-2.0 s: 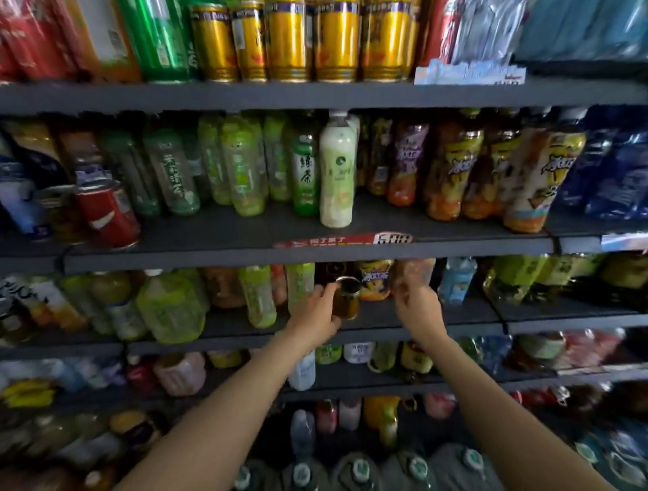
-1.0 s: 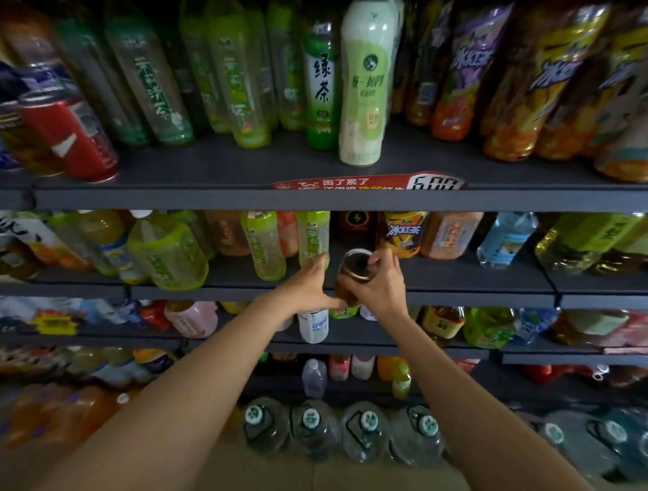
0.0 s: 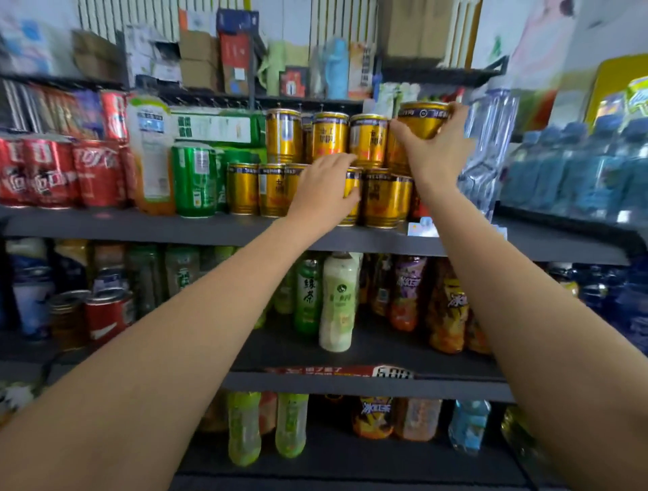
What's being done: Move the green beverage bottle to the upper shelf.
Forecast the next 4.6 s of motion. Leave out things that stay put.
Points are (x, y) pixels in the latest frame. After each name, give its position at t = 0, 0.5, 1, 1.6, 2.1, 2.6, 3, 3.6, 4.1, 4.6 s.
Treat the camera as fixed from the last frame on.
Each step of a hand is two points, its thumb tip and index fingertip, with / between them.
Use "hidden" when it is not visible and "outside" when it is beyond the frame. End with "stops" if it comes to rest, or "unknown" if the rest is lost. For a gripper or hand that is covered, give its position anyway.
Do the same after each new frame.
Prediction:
gold-brown soda can: (419, 132) (383, 134) (387, 132) hidden hidden hidden hidden (419, 139) stops
green tea bottle with white cap: (244, 427) (244, 427) (244, 427) (244, 427) (246, 424) (233, 435) (209, 351) (237, 294) (239, 288) (239, 288)
left hand: (359, 180)/(355, 147) (361, 186)/(361, 155) (351, 196)/(356, 155) (225, 405)/(228, 393) (260, 396)/(235, 384) (242, 457)/(240, 425) (223, 312)/(218, 291) (237, 299)/(226, 275) (246, 409)/(249, 408) (228, 455)/(236, 423)
right hand: (394, 114)/(444, 105) (363, 115)/(399, 113) (378, 133)/(422, 115) (269, 415)/(268, 421) (267, 439)/(283, 426) (223, 481)/(247, 435) (194, 378)/(200, 364) (224, 309)/(236, 292) (283, 427)/(292, 429) (273, 420)/(309, 402)

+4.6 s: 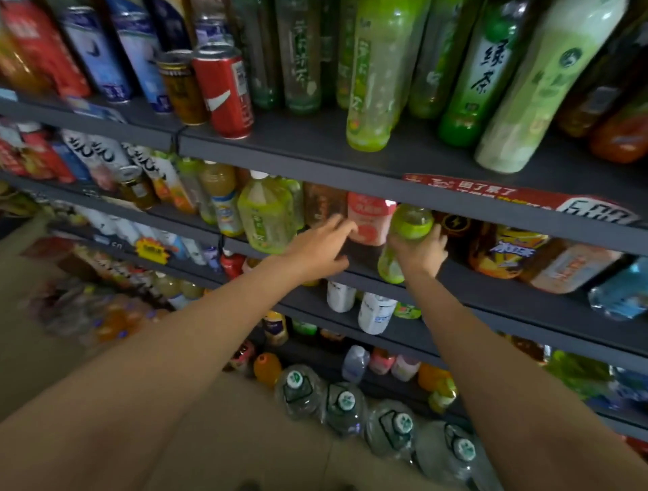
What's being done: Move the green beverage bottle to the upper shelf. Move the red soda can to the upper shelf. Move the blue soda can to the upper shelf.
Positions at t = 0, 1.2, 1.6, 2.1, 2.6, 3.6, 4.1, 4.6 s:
green tea bottle with white cap: (404, 243) (318, 66) (336, 58) (322, 56) stops
red cola can: (224, 90) (224, 90) (224, 90) (224, 90) (212, 90) outside stops
slim blue can: (214, 31) (214, 31) (214, 31) (214, 31) (214, 31) (214, 31) (214, 31) (209, 65)
left hand: (349, 253)/(357, 228) (327, 119)/(307, 92) (347, 101)/(315, 79) (292, 78)/(287, 39) (159, 81)/(165, 32) outside outside (124, 42)/outside
right hand: (390, 234)/(432, 226) (366, 71)/(366, 75) (375, 71)/(369, 71) (290, 69)/(299, 59) (179, 80)/(229, 62) outside outside (196, 57)/(216, 22)

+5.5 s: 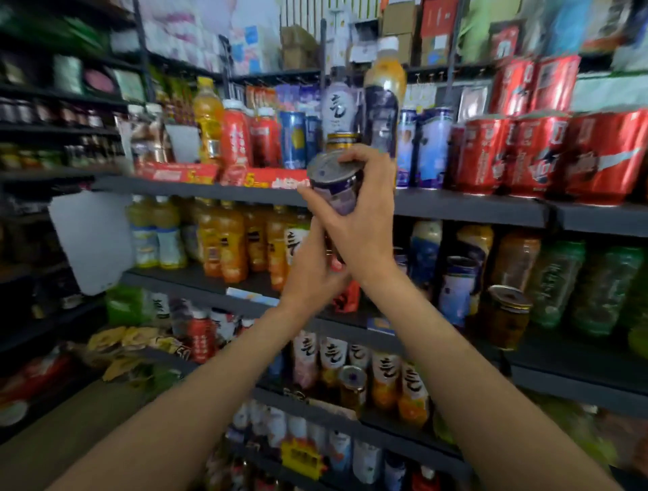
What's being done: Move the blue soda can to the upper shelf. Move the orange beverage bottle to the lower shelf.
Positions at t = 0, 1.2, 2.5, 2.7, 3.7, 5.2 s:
slim blue can: (337, 185) (420, 149) (425, 147) stops
orange milk tea bottle with navy label: (382, 103) (384, 118) (446, 277) (429, 270) (448, 277) (472, 269)
slim blue can: (458, 291) (458, 291) (458, 291) (458, 291) (504, 288) (373, 142)
left hand: (369, 248)/(343, 206) (397, 137)/(365, 120) (443, 308)/(443, 272) (427, 298)/(423, 261) (454, 292)/(439, 268) (383, 146)/(373, 143)
right hand: (303, 184)/(341, 160) (405, 153)/(447, 109) (465, 289)/(468, 267) (484, 294)/(486, 268) (514, 264)/(545, 250) (409, 152)/(418, 151)

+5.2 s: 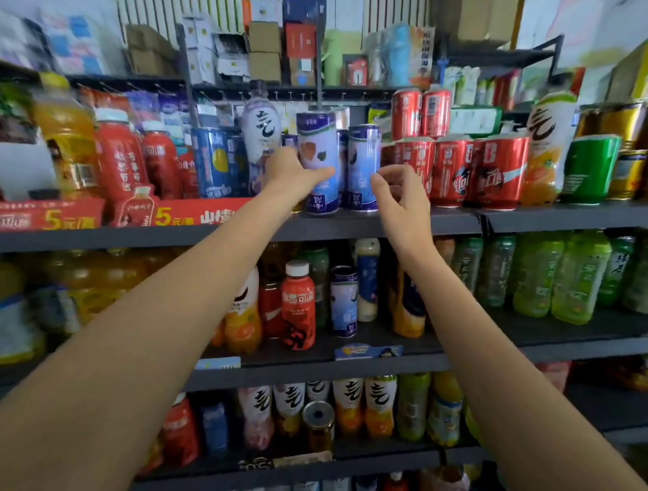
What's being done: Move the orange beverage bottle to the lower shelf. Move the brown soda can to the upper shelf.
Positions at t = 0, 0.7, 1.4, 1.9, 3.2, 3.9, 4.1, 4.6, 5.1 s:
slim blue can: (319, 163) (333, 166) stops
gold-brown soda can: hidden hidden (445, 311) (476, 287) outside outside stops
orange soda bottle with white label and black cap: (549, 144) (549, 144) (549, 144) (549, 144) (549, 144) (551, 134) (529, 143) (526, 142) (576, 150)
left hand: (333, 167)/(316, 164) (342, 194)/(320, 177) (429, 310)/(438, 281) (476, 322)/(471, 262) outside (588, 171)/(591, 136) (565, 163)/(537, 136) (580, 159)/(550, 149) (642, 174)/(592, 150)
right hand: (374, 175)/(377, 172) (353, 210)/(345, 198) (451, 300)/(458, 281) (460, 286)/(492, 271) (646, 183)/outside (587, 178)/(607, 125) (589, 184)/(605, 129) (599, 186)/(608, 127) (633, 128)/(614, 117)

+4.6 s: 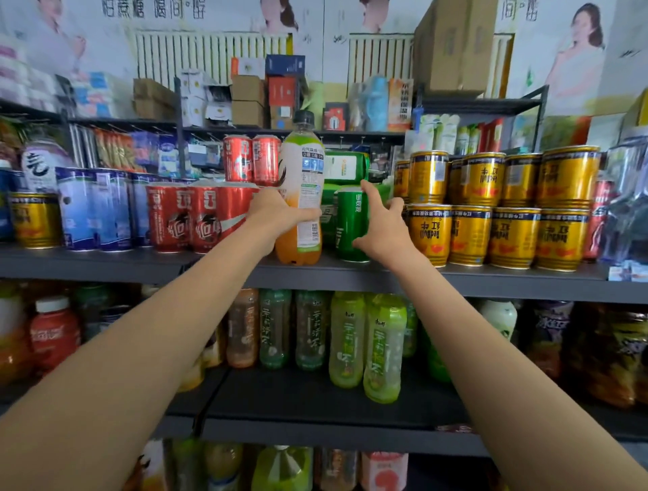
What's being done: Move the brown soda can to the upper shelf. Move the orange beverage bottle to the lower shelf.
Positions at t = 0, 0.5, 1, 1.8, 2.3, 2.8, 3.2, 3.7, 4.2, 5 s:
orange soda bottle with white label and black cap: (301, 190) (303, 202) (144, 304) (63, 485) (78, 481) (52, 479) (31, 473) (32, 471) (30, 470) (26, 473)
gold-brown soda can: hidden hidden hidden (79, 486) (110, 475) (70, 467) (28, 477) outside outside outside
left hand: (319, 210)/(303, 198) (323, 231)/(288, 202) (148, 365)/(164, 322) (48, 488)/(49, 460) (92, 483)/(80, 448) (37, 486)/(44, 438) outside outside/(22, 478) outside/(68, 482) outside
right hand: (357, 241)/(363, 178) (272, 181)/(296, 168) (94, 303)/(123, 262) outside/(106, 432) outside/(112, 445) outside/(96, 443) outside/(60, 445) outside/(78, 438) outside/(76, 441) (24, 482)/(80, 438)

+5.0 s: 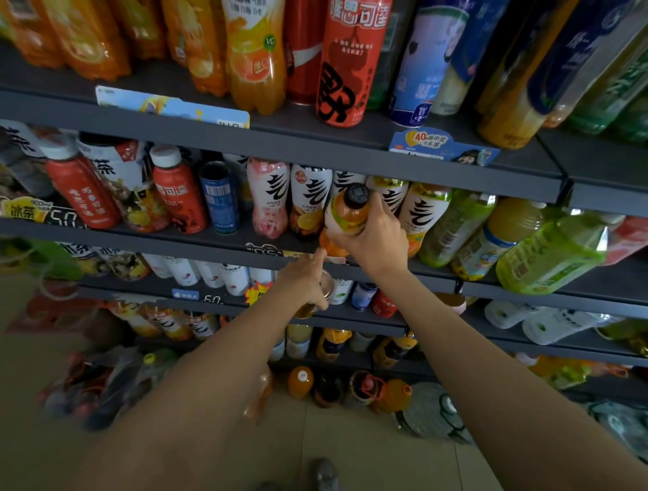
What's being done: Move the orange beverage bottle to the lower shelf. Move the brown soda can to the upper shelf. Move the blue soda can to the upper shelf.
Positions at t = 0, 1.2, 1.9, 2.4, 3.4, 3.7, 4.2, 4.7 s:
gold-brown soda can: (315, 293) outside hidden hidden outside hidden hidden hidden
left hand: (324, 308)/(321, 259) outside unknown
right hand: (328, 226)/(364, 190) outside unknown

